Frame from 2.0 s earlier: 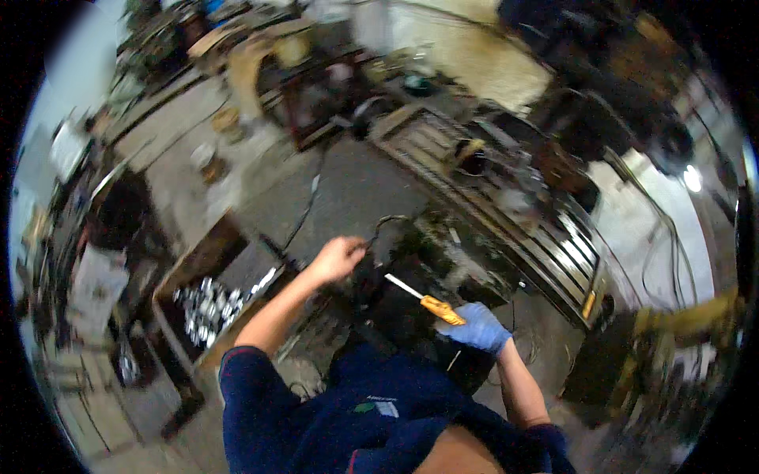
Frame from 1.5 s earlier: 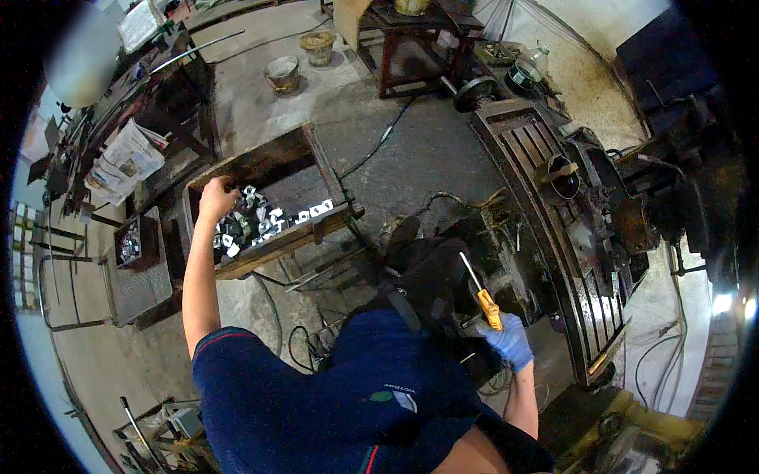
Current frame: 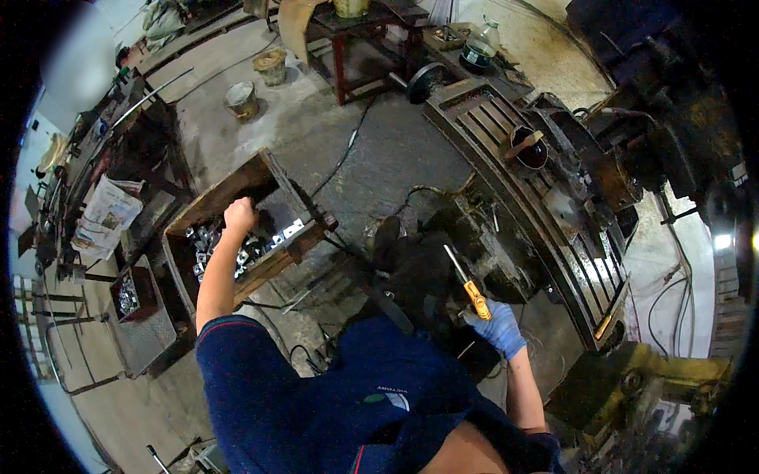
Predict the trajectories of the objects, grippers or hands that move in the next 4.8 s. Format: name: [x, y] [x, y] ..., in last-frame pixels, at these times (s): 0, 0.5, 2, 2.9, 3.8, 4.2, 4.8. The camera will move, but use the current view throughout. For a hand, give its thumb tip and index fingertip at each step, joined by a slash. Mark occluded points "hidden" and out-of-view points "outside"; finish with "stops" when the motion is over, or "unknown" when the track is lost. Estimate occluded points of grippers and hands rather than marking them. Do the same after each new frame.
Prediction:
yellow air blow gun: [474, 296] [472, 298] [555, 288] stops
small metal block: hidden [244, 185] [575, 204] [581, 199] [580, 197] [589, 202] [589, 202]
left hand: [253, 212]/[247, 208] [235, 184]/[234, 177] [557, 199]/[569, 197] [571, 199]/[566, 187] [569, 198]/[560, 187] [564, 199]/[563, 187] [507, 191]/[507, 185]
right hand: [464, 316]/[476, 311] [462, 321]/[475, 317] [543, 289]/[545, 294] [599, 349]/[604, 345] [703, 377]/[696, 362] [692, 377]/[691, 357] [679, 378]/[669, 360]

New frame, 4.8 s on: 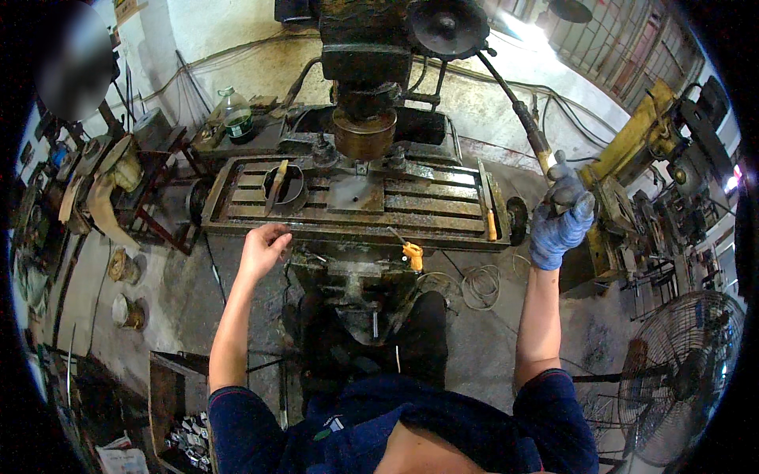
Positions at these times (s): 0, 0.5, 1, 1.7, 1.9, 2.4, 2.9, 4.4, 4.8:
yellow air blow gun: [412, 252] [412, 252] [412, 252] [412, 252] [412, 252] [412, 252] [441, 237] [429, 226] [410, 245]
long machine feed lever: [529, 127] [522, 127] [548, 129] [593, 107] [592, 91] [576, 63] stops
small metal block: hidden hidden hidden hidden hidden [161, 404] [160, 339] [348, 188] [356, 190]
left hand: [288, 237]/[287, 231] [262, 240]/[261, 236] [146, 384]/[144, 384] [184, 422]/[177, 417] [189, 423]/[180, 417] [154, 400]/[154, 397] [148, 336]/[151, 336] [355, 190]/[345, 192] [351, 192]/[352, 186]
right hand: [586, 198]/[557, 197] [573, 202]/[550, 200] [596, 174]/[591, 163] [647, 121]/[638, 102] [651, 136]/[643, 115] [428, 266]/[429, 261] [420, 252]/[432, 238] [420, 246]/[422, 235] [404, 256]/[410, 251]

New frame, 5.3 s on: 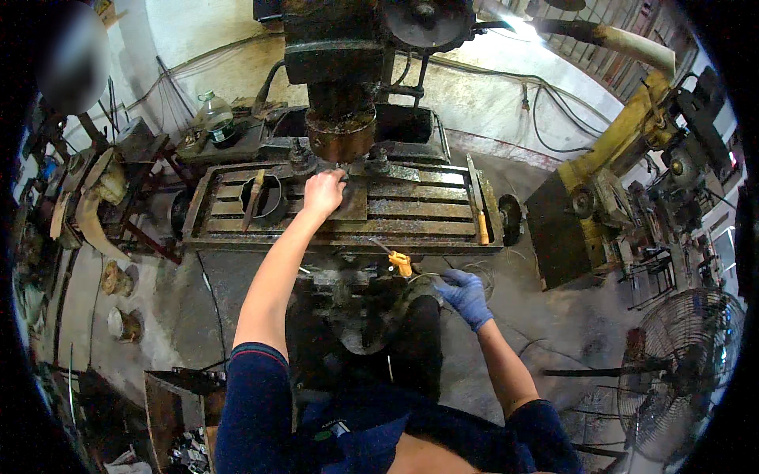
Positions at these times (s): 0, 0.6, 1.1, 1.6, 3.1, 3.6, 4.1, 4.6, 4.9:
long machine feed lever: [581, 32] [581, 32] [559, 107] [550, 110] [542, 114] [539, 123] [526, 126] [521, 135] [521, 131]
wooden-handled oil brush: [254, 197] [254, 197] [254, 197] [254, 197] [300, 188] [323, 178] [331, 184] stops
left hand: [344, 184]/[342, 176] [335, 180]/[326, 169] [341, 179]/[328, 178] [341, 176]/[327, 176] [283, 199]/[286, 193] [316, 181]/[314, 177] [318, 196]/[317, 191] stops
right hand: [436, 283]/[443, 272] [648, 87]/[638, 57] [611, 162]/[616, 149] [617, 173]/[595, 162] [609, 180]/[585, 166] [611, 194]/[579, 183] [593, 203]/[562, 196] [575, 216]/[547, 206] [574, 206]/[551, 195]

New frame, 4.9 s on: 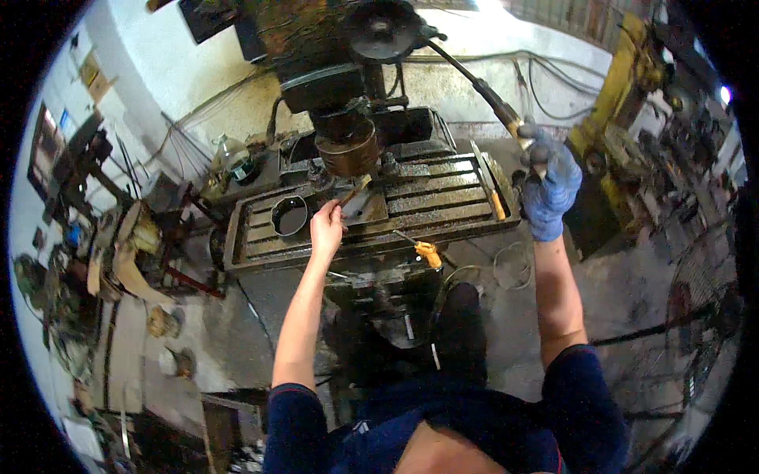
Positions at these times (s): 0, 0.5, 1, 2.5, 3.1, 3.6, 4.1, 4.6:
yellow air blow gun: [427, 252] [427, 252] [427, 252] [423, 223] [379, 244] [368, 333] [375, 329] [376, 330]
long machine feed lever: [498, 105] [507, 98] [516, 59] outside stops
wooden-handled oil brush: [351, 193] [351, 191] [346, 189] [284, 214] stops
left hand: [338, 207]/[339, 201] [338, 207]/[339, 200] [335, 204]/[334, 198] [261, 279]/[254, 270] [275, 305]/[275, 300] [303, 318]/[306, 307] [228, 460]/[223, 463] [236, 460]/[235, 464]
right hand: [552, 157]/[534, 155] [555, 137]/[538, 130] [589, 56]/[561, 64] [427, 251]/[445, 232] [390, 265]/[416, 257] [382, 346]/[402, 333] [390, 343]/[398, 332] [391, 348]/[396, 337]

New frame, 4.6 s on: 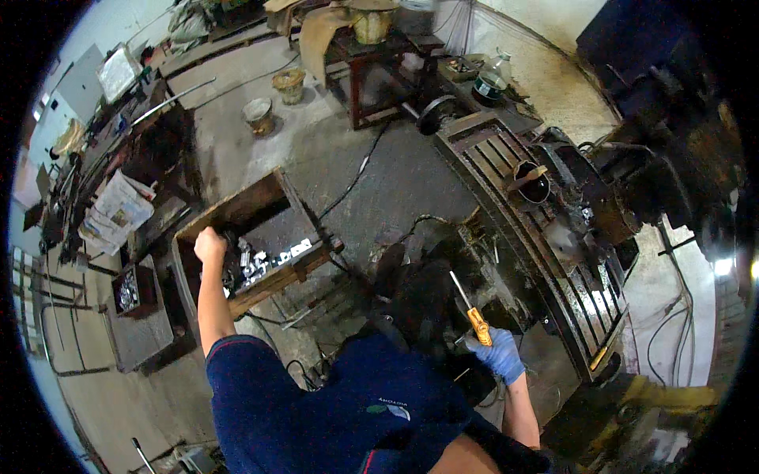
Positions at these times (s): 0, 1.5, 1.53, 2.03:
yellow air blow gun: [477, 322] [546, 313] [546, 311] [545, 323]
left hand: [218, 236]/[213, 237] [551, 235]/[554, 227] [550, 232]/[553, 224] [570, 238]/[572, 231]
right hand: [466, 345]/[474, 341] [539, 312]/[537, 323] [538, 312]/[537, 322] [539, 372]/[542, 369]

